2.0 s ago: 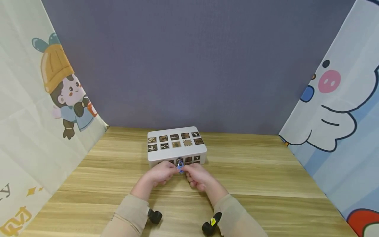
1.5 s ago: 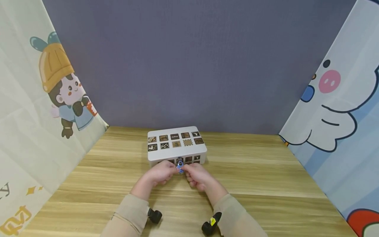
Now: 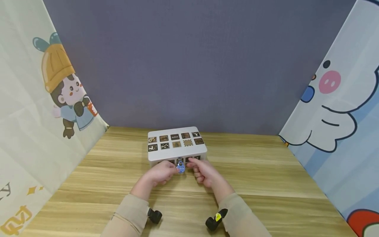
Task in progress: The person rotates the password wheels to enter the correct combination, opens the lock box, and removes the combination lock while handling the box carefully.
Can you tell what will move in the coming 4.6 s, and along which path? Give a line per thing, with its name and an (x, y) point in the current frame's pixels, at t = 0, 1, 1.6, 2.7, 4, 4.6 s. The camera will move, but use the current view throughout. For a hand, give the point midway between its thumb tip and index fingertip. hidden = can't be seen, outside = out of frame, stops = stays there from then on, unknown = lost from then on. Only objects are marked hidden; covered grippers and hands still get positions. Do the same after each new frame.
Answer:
right hand: (189, 164) (187, 169) (183, 172) (183, 172) (191, 164) (187, 165)

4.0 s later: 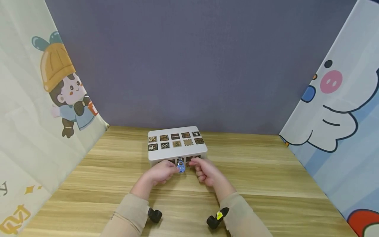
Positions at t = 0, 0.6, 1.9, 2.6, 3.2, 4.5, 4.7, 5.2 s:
right hand: (191, 164) (188, 165) (183, 172) (183, 172) (183, 172) (186, 168) (186, 170) (183, 172)

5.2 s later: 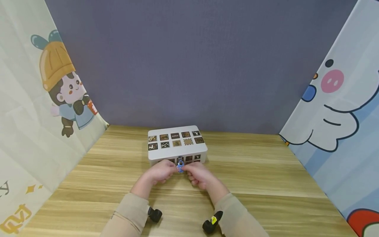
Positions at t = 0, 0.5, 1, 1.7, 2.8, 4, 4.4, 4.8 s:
right hand: (183, 172) (183, 172) (183, 172) (186, 169) (190, 163) (187, 170) stops

